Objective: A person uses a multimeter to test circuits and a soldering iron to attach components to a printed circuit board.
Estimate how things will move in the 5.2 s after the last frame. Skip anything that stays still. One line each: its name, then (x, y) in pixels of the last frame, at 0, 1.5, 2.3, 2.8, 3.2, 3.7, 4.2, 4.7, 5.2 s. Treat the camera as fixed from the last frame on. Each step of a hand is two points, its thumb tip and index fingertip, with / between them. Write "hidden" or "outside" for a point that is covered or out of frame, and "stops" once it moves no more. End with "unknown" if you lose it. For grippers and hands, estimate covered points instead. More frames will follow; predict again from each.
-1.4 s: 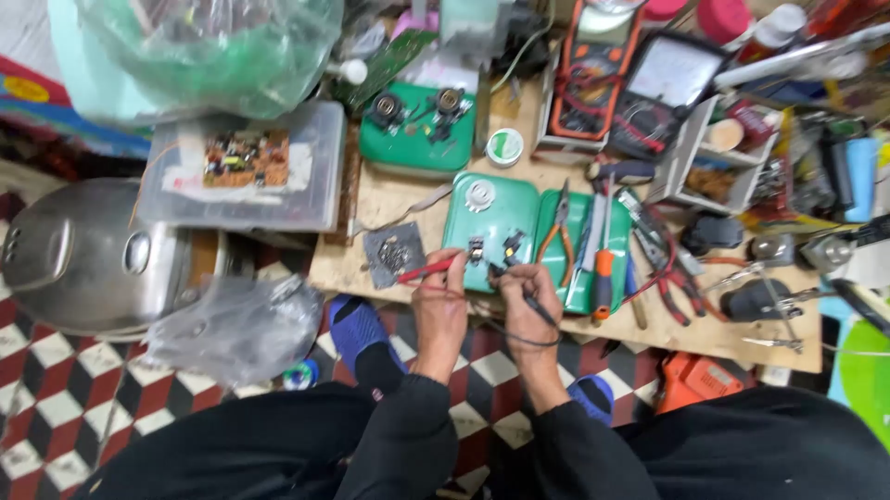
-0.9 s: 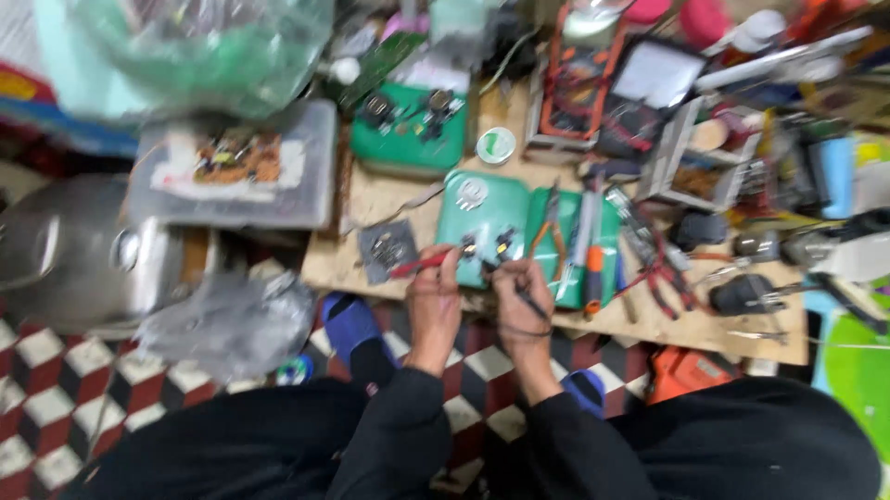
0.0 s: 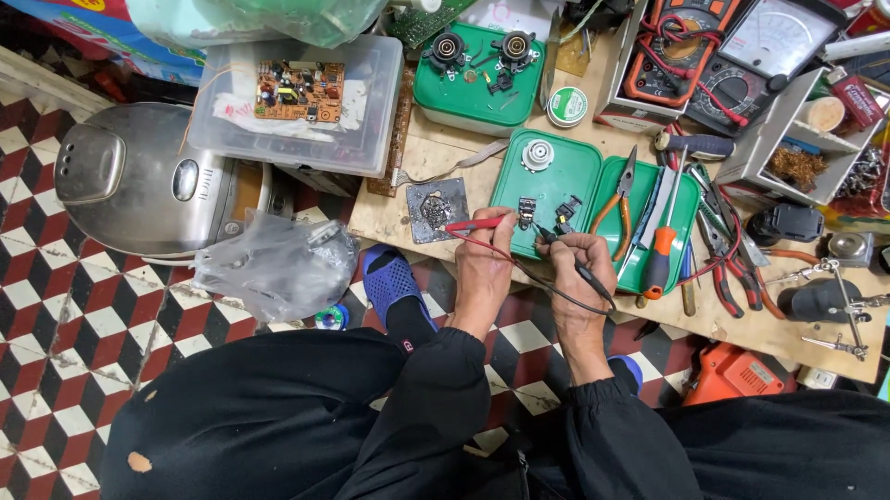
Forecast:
red multimeter probe: (476, 224) (471, 219) (477, 222) (475, 222) (477, 223) (478, 223) (475, 223) (475, 225) (467, 251)
black multimeter probe: (580, 268) (564, 264) (579, 265) (570, 264) (573, 265) (569, 264) (564, 261) (567, 263) (595, 284)
left hand: (513, 214)/(515, 211) (508, 215)/(519, 221) (510, 217)/(513, 214) (507, 220)/(509, 217) (510, 212)/(514, 212) (511, 214)/(515, 213) (511, 218)/(514, 218) (512, 217)/(516, 215) (495, 232)/(502, 225)
right hand: (559, 243)/(557, 241) (556, 244)/(554, 241) (551, 243)/(552, 236) (547, 243)/(549, 237) (545, 243)/(551, 236) (545, 241)/(547, 236) (542, 241)/(545, 235) (547, 241)/(548, 236) (571, 263)/(563, 251)

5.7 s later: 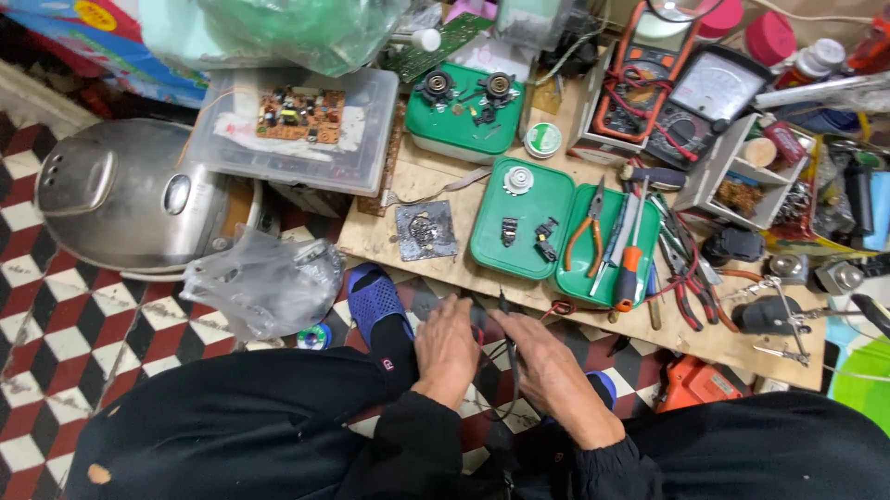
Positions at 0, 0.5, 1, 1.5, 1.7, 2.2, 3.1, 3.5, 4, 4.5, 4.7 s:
black multimeter probe: (510, 347) (485, 351) stops
small black and metal switch: (509, 231) (509, 231) (514, 221) (526, 209) (541, 200) (636, 151) outside (687, 4) (658, 29) (615, 2) (601, 21)
long metal tweezers: (610, 242) (610, 242) (618, 236) (698, 255) (850, 231) (781, 120) (729, 28) (779, 62) (705, 58) (646, 105) (633, 114)
left hand: (462, 341)/(466, 302) (515, 242)/(499, 212) (508, 239)/(498, 223) (521, 226)/(514, 198) (526, 211)/(529, 180) (599, 128)/(634, 99) (724, 4)/outside (680, 29)/(655, 5) (654, 63)/(625, 20) outside (575, 11)/(598, 24)
right hand: (525, 351)/(490, 311) (611, 270)/(611, 262) (597, 279)/(605, 287) (720, 290)/(708, 285) (823, 319)/(820, 279) (777, 128)/(767, 86) (740, 11)/(713, 43) (784, 43)/(760, 30) (738, 62)/(707, 42) (665, 88)/(632, 87) (642, 94)/(613, 96)

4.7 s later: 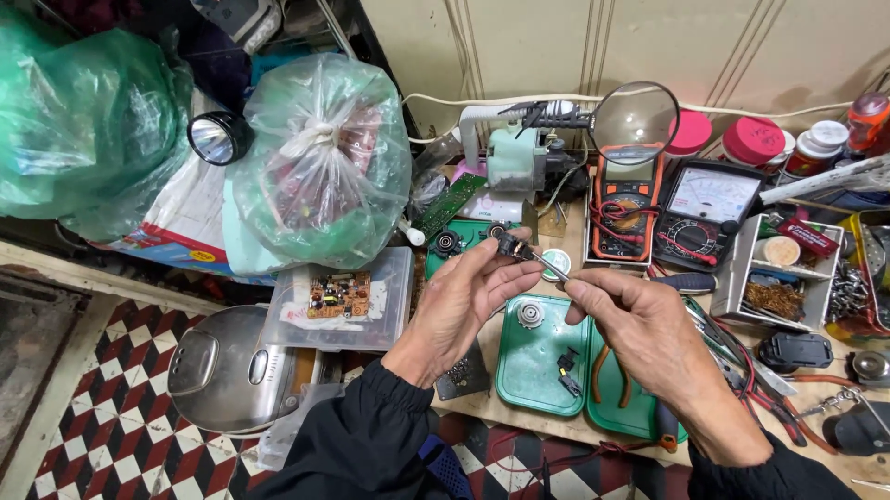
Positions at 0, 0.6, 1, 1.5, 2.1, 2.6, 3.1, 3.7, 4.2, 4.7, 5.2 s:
small black and metal switch: (513, 246) (526, 250) (527, 256) (527, 253) (528, 258) (530, 260) (539, 261) (553, 264) stops
long metal tweezers: (581, 289) (581, 297) (579, 298) (578, 297) (577, 297) (581, 300) (588, 305) (601, 308) (599, 309) stops
left hand: (492, 241)/(525, 231) (512, 248)/(532, 243) (515, 253)/(536, 241) (511, 252)/(532, 236) (514, 258)/(527, 242) (515, 260)/(534, 245) (523, 259)/(541, 247) (539, 259)/(556, 246) (545, 260)/(560, 251) (542, 259)/(557, 251) (538, 260)/(554, 255)
right hand: (575, 282)/(556, 282) (579, 284)/(562, 304) (572, 280)/(558, 305) (564, 278)/(558, 317) (562, 282)/(554, 292) (570, 291)/(557, 283) (582, 294)/(563, 299) (591, 307)/(569, 297) (591, 307)/(567, 298) (589, 314)/(576, 294) (587, 313)/(580, 301)

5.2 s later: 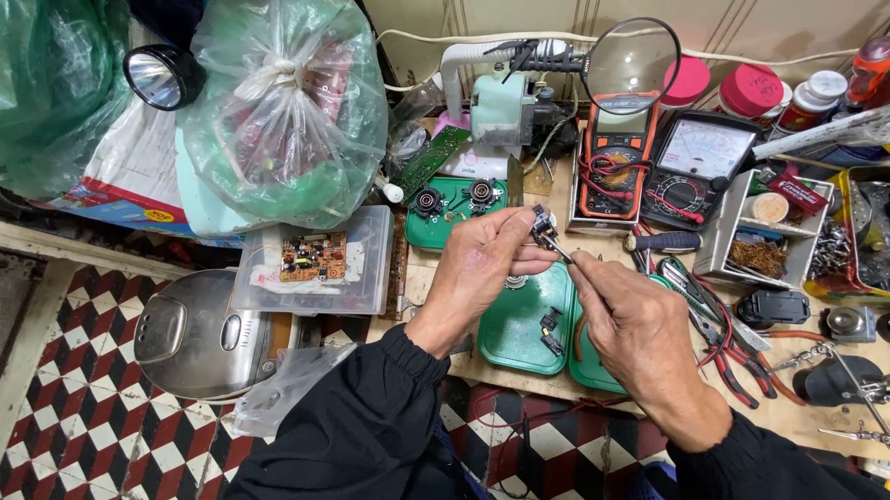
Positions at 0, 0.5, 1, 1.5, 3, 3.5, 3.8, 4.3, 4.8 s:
small black and metal switch: (542, 225) (538, 227) (536, 211) (553, 229) (563, 222) (564, 226) (563, 226) (562, 229) (526, 214)
long metal tweezers: (585, 274) (580, 275) (609, 267) (613, 242) (614, 240) (612, 246) (612, 247) (611, 249) (588, 261)
left hand: (527, 218)/(543, 212) (526, 217)/(538, 213) (524, 204)/(543, 198) (534, 213)/(554, 204) (548, 215)/(549, 199) (552, 227)/(555, 207) (550, 225)/(555, 209) (542, 223)/(554, 204) (510, 203)/(527, 178)
right hand: (577, 273)/(570, 261) (574, 274)/(569, 269) (588, 268)/(588, 243) (580, 236)/(575, 222) (587, 236)/(575, 222) (585, 236)/(579, 227) (584, 236)/(578, 230) (581, 238)/(575, 229) (576, 247)/(576, 296)

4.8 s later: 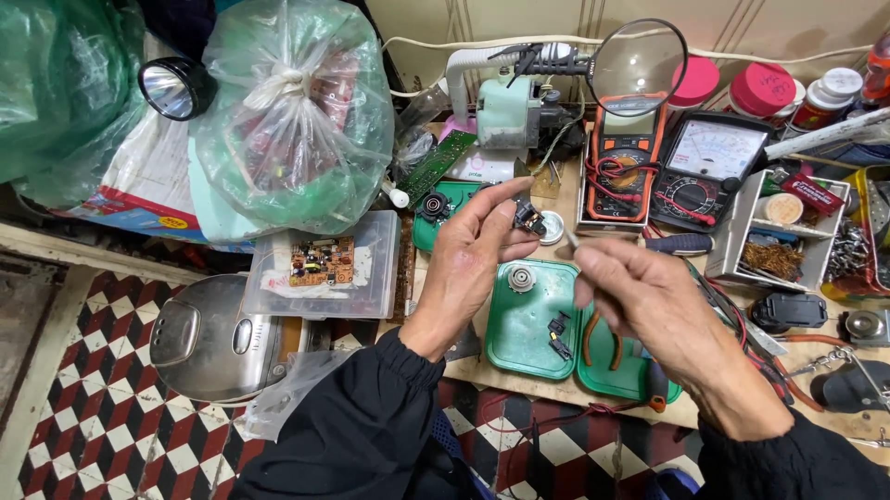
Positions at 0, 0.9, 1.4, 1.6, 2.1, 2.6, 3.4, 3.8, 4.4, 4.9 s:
small black and metal switch: (528, 218) (543, 222) (540, 225) (539, 226) (535, 228) (531, 227) (556, 233) (562, 232) (559, 238) (561, 240)
long metal tweezers: (591, 264) (585, 286) (584, 290) (584, 290) (581, 284) (579, 286) (610, 251) (621, 255) stops
left hand: (512, 206)/(529, 182) (529, 213)/(554, 193) (525, 215)/(549, 194) (523, 213)/(547, 196) (521, 216)/(539, 195) (516, 215)/(531, 195) (540, 219)/(554, 204) (560, 237)/(565, 206) (563, 235)/(561, 213) (568, 241)/(565, 215)
right hand: (579, 251)/(579, 299) (568, 263)/(546, 280) (564, 267)/(553, 285) (561, 266)/(558, 295) (558, 268)/(567, 311) (563, 267)/(544, 276) (578, 241)/(578, 251) (590, 238)/(588, 246) stops

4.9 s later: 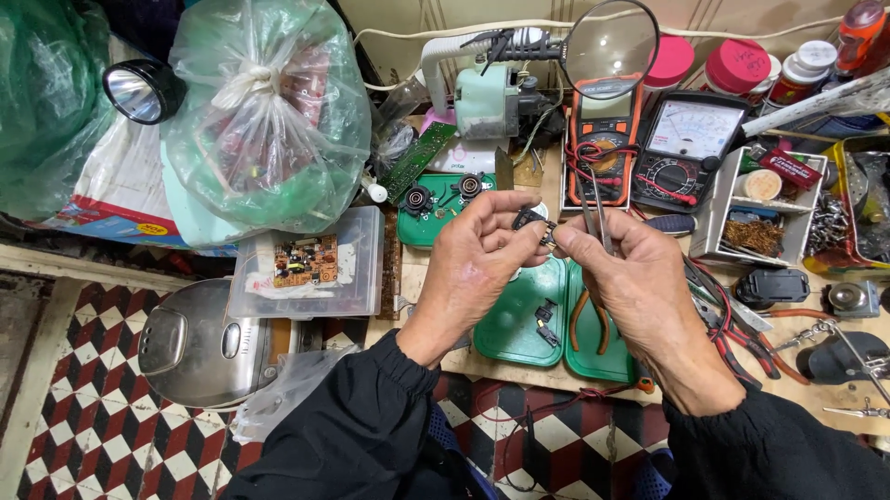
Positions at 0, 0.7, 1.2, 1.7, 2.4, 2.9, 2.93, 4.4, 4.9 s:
small black and metal switch: (535, 228) (537, 236) (538, 235) (536, 238) (527, 240) (511, 229) (510, 228) (516, 237) (517, 239)
long metal tweezers: (601, 239) (601, 244) (600, 243) (595, 245) (594, 250) (681, 241) (676, 244) (640, 227) (649, 215)
left hand: (541, 228)/(538, 203) (540, 234)/(539, 214) (525, 232)/(543, 216) (519, 231)/(535, 222) (519, 221)/(521, 223) (498, 213)/(513, 212) (496, 213)/(512, 207) (510, 224)/(534, 202) (511, 218)/(536, 208)
right hand: (561, 231)/(558, 233) (561, 237)/(565, 245) (565, 231)/(563, 239) (560, 230)/(560, 242) (585, 213)/(564, 237) (650, 206)/(604, 182) (652, 207)/(597, 184) (561, 231)/(558, 229) (564, 223)/(568, 224)

